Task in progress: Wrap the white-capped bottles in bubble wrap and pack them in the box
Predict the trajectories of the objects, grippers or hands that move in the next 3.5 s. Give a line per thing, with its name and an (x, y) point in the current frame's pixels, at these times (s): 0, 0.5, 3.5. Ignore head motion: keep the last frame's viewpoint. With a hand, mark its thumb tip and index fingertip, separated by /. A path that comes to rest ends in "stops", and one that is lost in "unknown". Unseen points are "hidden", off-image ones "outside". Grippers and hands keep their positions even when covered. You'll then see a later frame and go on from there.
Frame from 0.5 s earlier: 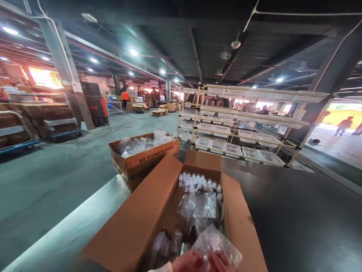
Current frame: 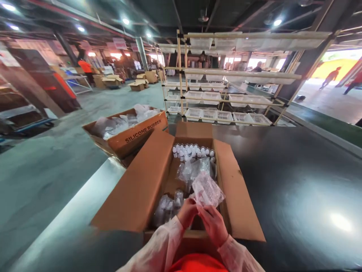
bubble wrap pouch: (207, 190) (210, 199) hidden
white-capped clear bottle: (195, 199) (205, 205) hidden
left hand: (206, 206)/(204, 204) (207, 194)/(207, 200) (203, 179)/(200, 173)
right hand: (202, 213)/(195, 205) (197, 216)/(190, 209) (194, 223)/(197, 222)

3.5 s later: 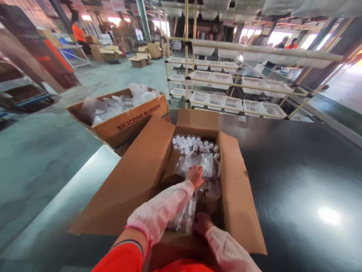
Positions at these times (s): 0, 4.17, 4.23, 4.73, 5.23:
bubble wrap pouch: (201, 165) (181, 226) (185, 217) (204, 213) (200, 210)
white-capped clear bottle: hidden (189, 238) (193, 236) (199, 221) (197, 214)
left hand: (204, 179)/(202, 172) (191, 221)/(194, 204) (180, 196)/(178, 173) (193, 227)/(195, 218) (188, 222)/(193, 206)
right hand: (191, 226)/(193, 225) (197, 232)/(202, 228) (199, 230)/(205, 231) (204, 229)/(204, 217) (206, 220)/(209, 211)

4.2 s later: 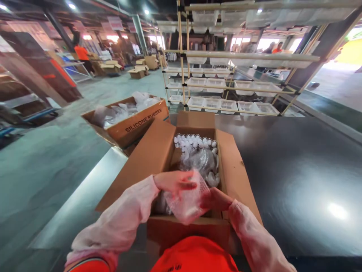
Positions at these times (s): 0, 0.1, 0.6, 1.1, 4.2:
bubble wrap pouch: (187, 198) (190, 194) (205, 190) (202, 189) hidden
white-capped clear bottle: (194, 209) (197, 208) (202, 197) (200, 191) hidden
left hand: (194, 186)/(196, 180) (184, 171)/(182, 158) (197, 200)/(198, 195) (192, 196)/(196, 186) (204, 190)/(205, 188)
right hand: (201, 202)/(205, 203) (202, 202)/(207, 205) (206, 200)/(206, 194) (207, 194)/(210, 190) (211, 187)/(206, 184)

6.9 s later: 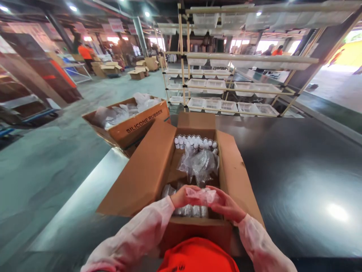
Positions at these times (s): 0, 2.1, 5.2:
left hand: (203, 202)/(205, 197) (187, 164)/(184, 163) (201, 179)/(201, 180)
right hand: (211, 203)/(206, 188) (208, 165)/(208, 168) (202, 196)/(194, 188)

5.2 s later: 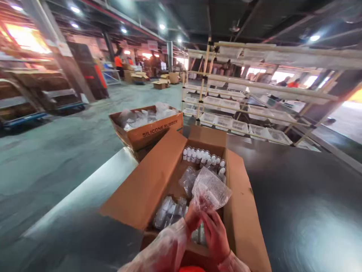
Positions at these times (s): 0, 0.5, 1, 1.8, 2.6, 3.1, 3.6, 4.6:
bubble wrap pouch: (210, 190) (202, 209) (197, 220) (204, 218) (211, 215) (214, 240) hidden hidden
white-capped clear bottle: (201, 206) (200, 216) (203, 237) (202, 226) (211, 215) (214, 240) hidden hidden
bubble wrap pouch: hidden hidden hidden hidden hidden (208, 188) (208, 188) (224, 188)
right hand: (206, 221)/(199, 210) (197, 231)/(192, 218) (207, 233)/(210, 238) (212, 230)/(211, 230) (215, 223)/(216, 213) (239, 240)/(237, 239) (219, 203)/(215, 203) (232, 183)/(226, 186)

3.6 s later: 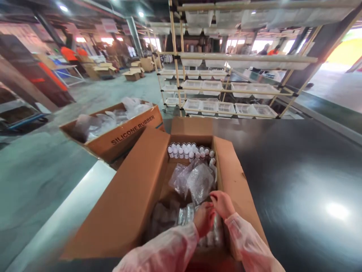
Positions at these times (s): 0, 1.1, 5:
bubble wrap pouch: (200, 181) (214, 181) (192, 234)
white-capped clear bottle: hidden (183, 159) (190, 246)
right hand: (212, 197)/(208, 197) (221, 175)/(217, 178) (206, 257)/(199, 222)

